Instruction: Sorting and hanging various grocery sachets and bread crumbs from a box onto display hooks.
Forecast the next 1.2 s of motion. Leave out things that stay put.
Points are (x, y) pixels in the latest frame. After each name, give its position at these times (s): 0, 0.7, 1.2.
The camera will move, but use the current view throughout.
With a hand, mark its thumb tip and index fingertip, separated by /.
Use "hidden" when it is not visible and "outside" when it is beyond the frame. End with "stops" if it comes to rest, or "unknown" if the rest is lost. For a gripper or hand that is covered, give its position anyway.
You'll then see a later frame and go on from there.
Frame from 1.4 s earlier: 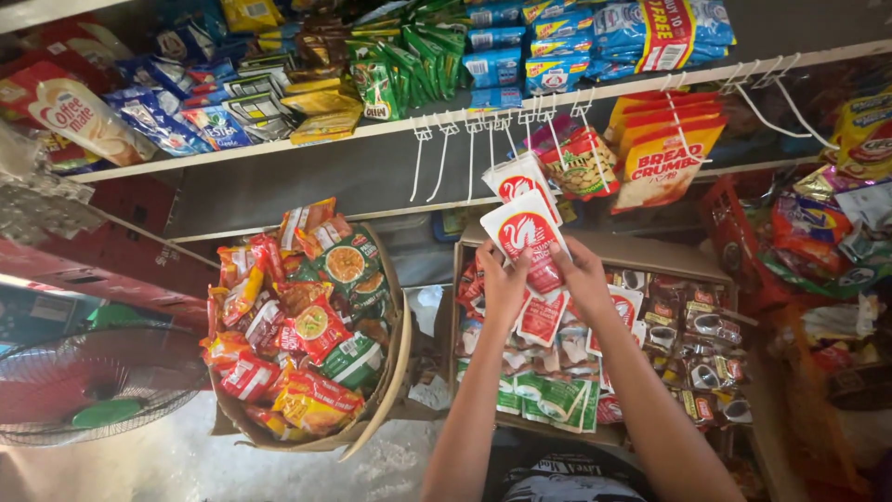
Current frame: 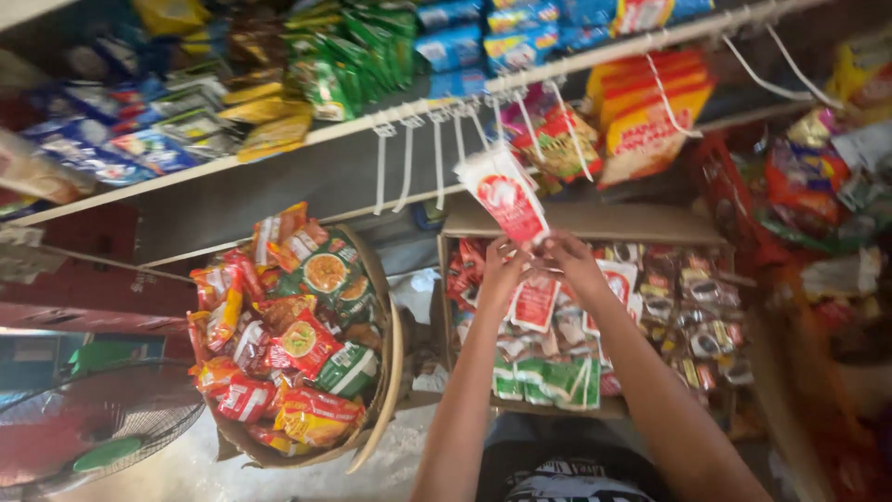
red and white soy sauce sachet: (506, 199) (483, 187) (483, 187)
red and white soy sauce sachet: (615, 290) (586, 295) (594, 299)
left hand: (523, 247)/(511, 237) (582, 328)/(569, 303) (591, 316)/(586, 309)
right hand: (550, 242)/(543, 238) (604, 350)/(601, 331) (613, 329)/(608, 322)

